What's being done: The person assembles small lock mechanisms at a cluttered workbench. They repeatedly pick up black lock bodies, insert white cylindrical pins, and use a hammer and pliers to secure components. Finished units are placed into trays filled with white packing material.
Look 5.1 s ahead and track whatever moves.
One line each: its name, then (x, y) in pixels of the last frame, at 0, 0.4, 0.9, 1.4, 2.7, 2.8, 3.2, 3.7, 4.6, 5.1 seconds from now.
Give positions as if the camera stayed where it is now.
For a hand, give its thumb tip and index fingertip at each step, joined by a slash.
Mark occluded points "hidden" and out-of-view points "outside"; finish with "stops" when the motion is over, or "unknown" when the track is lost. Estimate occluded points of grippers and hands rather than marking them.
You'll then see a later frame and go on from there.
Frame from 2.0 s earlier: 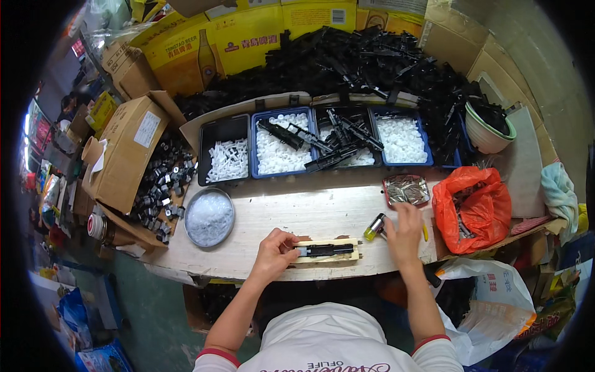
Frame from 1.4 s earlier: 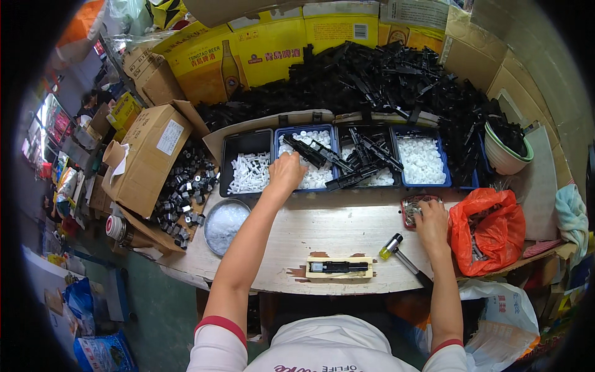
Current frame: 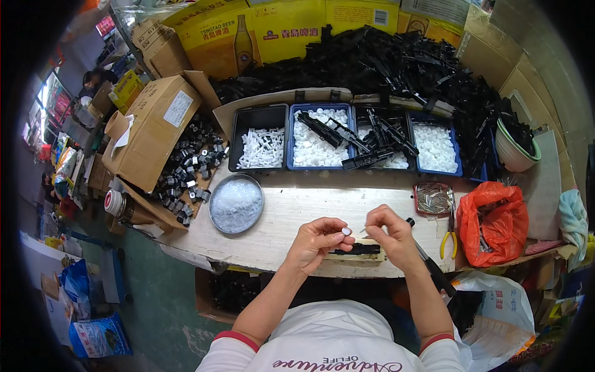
small white plastic roller: hidden hidden hidden hidden hidden hidden hidden hidden (373, 221) (363, 236)
thin metal pin: (363, 231) (351, 231) (347, 235) hidden hidden hidden hidden hidden hidden hidden
thin metal pin: hidden hidden hidden hidden hidden hidden hidden hidden (381, 216) (369, 231)
left hand: (341, 235)/(344, 224) (342, 241)/(345, 229) (340, 246)/(342, 234) (335, 245)/(338, 234) (368, 173)/(374, 171) (370, 163)/(375, 160) (374, 165)/(380, 159) (378, 161)/(381, 161) (369, 224)/(376, 216) (359, 238)/(366, 231)
right hand: (369, 229)/(371, 228) (354, 235)/(356, 233) (349, 237)/(352, 235) (349, 243)/(351, 241) (433, 210)/(436, 206) (429, 208)/(433, 204) (428, 203)/(425, 202) (431, 204)/(430, 200) (388, 216)/(387, 215) (373, 227)/(373, 228)

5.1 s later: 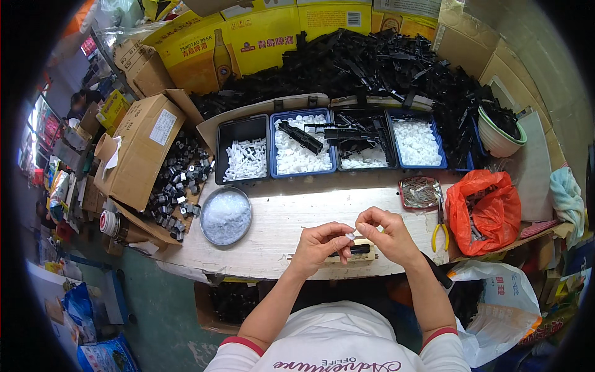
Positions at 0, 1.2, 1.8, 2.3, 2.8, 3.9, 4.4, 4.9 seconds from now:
small white plastic roller: (350, 236) (333, 250) hidden hidden hidden hidden hidden hidden
small white plastic roller: hidden hidden hidden hidden (398, 191) (356, 234) (351, 239) hidden
thin metal pin: hidden hidden hidden hidden (411, 202) (360, 230) (353, 238) hidden
left hand: (346, 239)/(352, 231) (335, 261)/(335, 246) (360, 237)/(358, 227) (408, 159)/(408, 156) (392, 189)/(393, 186) (348, 235)/(352, 228) (346, 241)/(347, 234) (335, 256)/(335, 251)
right hand: (358, 227)/(359, 228) (349, 256)/(343, 252) (412, 209)/(412, 204) (413, 202)/(412, 199) (414, 206)/(414, 201) (367, 233)/(365, 227) (358, 242)/(359, 239) (349, 255)/(349, 251)

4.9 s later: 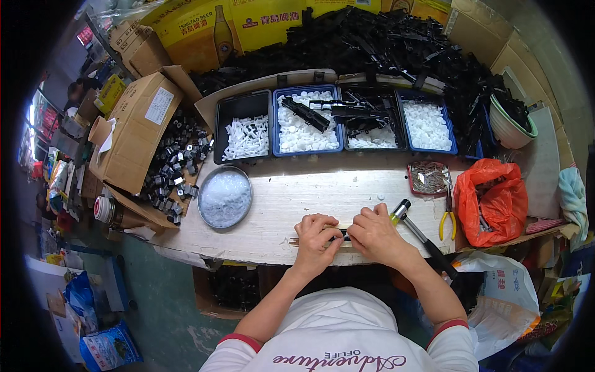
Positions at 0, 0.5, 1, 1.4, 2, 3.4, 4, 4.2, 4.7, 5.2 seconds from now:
white plastic plunger rod: hidden hidden hidden hidden (253, 126) (230, 182) (232, 189) (247, 205) (327, 227) (336, 236)
metal coil spring: hidden hidden hidden hidden hidden (496, 194) (474, 194) (438, 205) (348, 228) (351, 237)
left hand: (340, 241)/(339, 236) (342, 241)/(342, 233) (345, 242)/(348, 234) (281, 156)/(279, 154) (255, 132)/(254, 125) (233, 183)/(231, 179) (239, 198)/(240, 192) (247, 206)/(245, 201) (319, 222)/(321, 218) (334, 229)/(337, 226)
right hand: (355, 240)/(354, 235) (365, 230)/(365, 226) (486, 206)/(487, 197) (477, 209)/(479, 193) (478, 206)/(480, 203) (495, 193)/(495, 192) (474, 198)/(476, 189) (440, 213)/(440, 204) (356, 234)/(357, 224) (364, 241)/(363, 232)

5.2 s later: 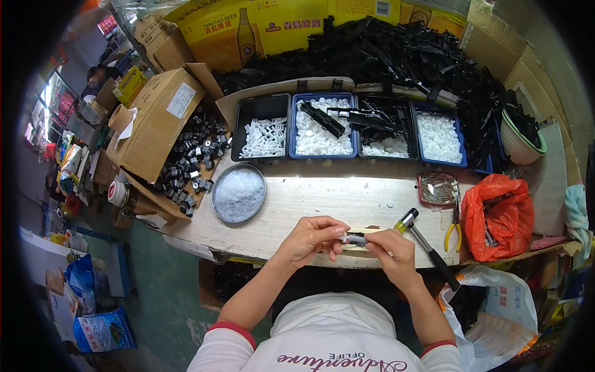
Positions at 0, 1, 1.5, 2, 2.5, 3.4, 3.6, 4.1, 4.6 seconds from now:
yellow-faced hammer with black handle: (427, 246) (427, 246) (427, 246) (427, 246) (427, 246) (427, 246) (427, 246) (427, 246) (414, 231)
black lock cover: hidden hidden hidden hidden (400, 125) (384, 122) (371, 212) (342, 237) (356, 239)
white plastic plunger rod: (344, 238) (357, 242) (359, 241) (360, 243) (359, 242) (358, 240) (358, 240) hidden hidden
metal coil spring: (358, 240) (372, 241) (371, 241) (372, 240) (372, 240) (372, 240) (372, 240) hidden hidden
left hand: (342, 231)/(345, 229) (351, 245)/(352, 234) (350, 245)/(352, 243) (350, 248)/(353, 244) (349, 249)/(353, 244) (350, 250)/(350, 233) (335, 253)/(331, 230) (328, 250)/(323, 228) (333, 248)/(352, 237)
right hand: (370, 245)/(371, 237) (381, 244)/(383, 241) (379, 240)/(386, 240) (392, 167)/(392, 167) (398, 133)/(406, 128) (384, 132)/(389, 111) (373, 220)/(374, 204) (346, 245)/(340, 230) (410, 231)/(417, 214)

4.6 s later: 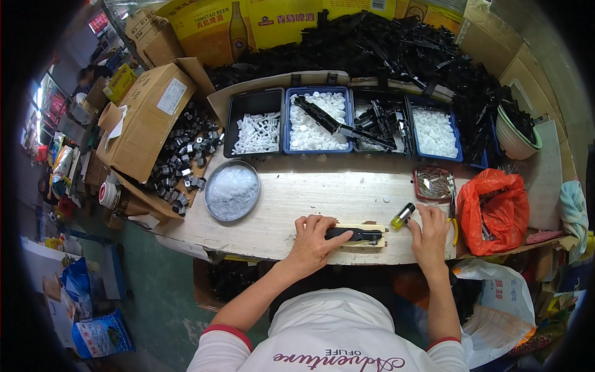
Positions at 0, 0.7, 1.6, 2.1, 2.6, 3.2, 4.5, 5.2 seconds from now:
yellow-faced hammer with black handle: (411, 226) (419, 258) (397, 242) (381, 241) (423, 240) (417, 239) stops
yellow-handled pliers: (453, 221) (453, 221) (453, 221) (453, 221) (453, 221) (433, 216) (361, 250) (358, 258)
black lock body: (354, 237) (354, 237) (354, 237) (354, 237) (362, 233) (329, 243) (321, 246) (315, 255)
black lock cover: (353, 234) (354, 233) (350, 234) (338, 235) (362, 231) (329, 242) (321, 244) (316, 254)
left hand: (330, 244)/(349, 233) (324, 245)/(352, 235) (326, 240)/(337, 213) (322, 248)/(311, 216) (351, 239)/(363, 220) (334, 223)/(338, 212) (332, 240)/(337, 230) (329, 246)/(332, 245)
right hand: (407, 226)/(413, 208) (394, 248)/(396, 238) (359, 227)/(369, 229) (342, 227)/(351, 228) (412, 229)/(416, 223) (438, 226)/(442, 228) (361, 262)/(366, 259) (358, 269)/(365, 265)

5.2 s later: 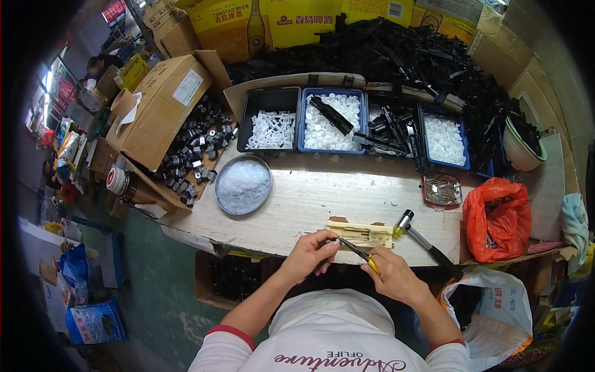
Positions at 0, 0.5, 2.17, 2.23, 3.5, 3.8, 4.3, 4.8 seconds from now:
yellow-handled pliers: (365, 258) (362, 249) (459, 225) stops
black lock body: (324, 253) (249, 276) hidden hidden hidden hidden hidden hidden
black lock cover: (324, 252) (254, 274) hidden hidden hidden hidden hidden hidden
black lock body: hidden hidden (379, 105) (369, 120) (363, 234) (366, 233) (344, 227) (343, 232)
small metal latch head: hidden hidden hidden hidden (312, 206) (320, 212) (330, 226) hidden
left hand: (337, 245)/(339, 245) (266, 278)/(263, 269) (204, 211)/(206, 206) (205, 212)/(207, 207) (302, 208)/(307, 202) (310, 214)/(314, 208) (329, 224)/(331, 220) (336, 228)/(337, 220)
right hand: (364, 270)/(371, 266) (360, 259)/(368, 253) (368, 124)/(375, 114) (369, 124)/(373, 118) (341, 252)/(336, 227) (340, 248)/(337, 227) (349, 233)/(348, 224) (340, 237)/(341, 235)

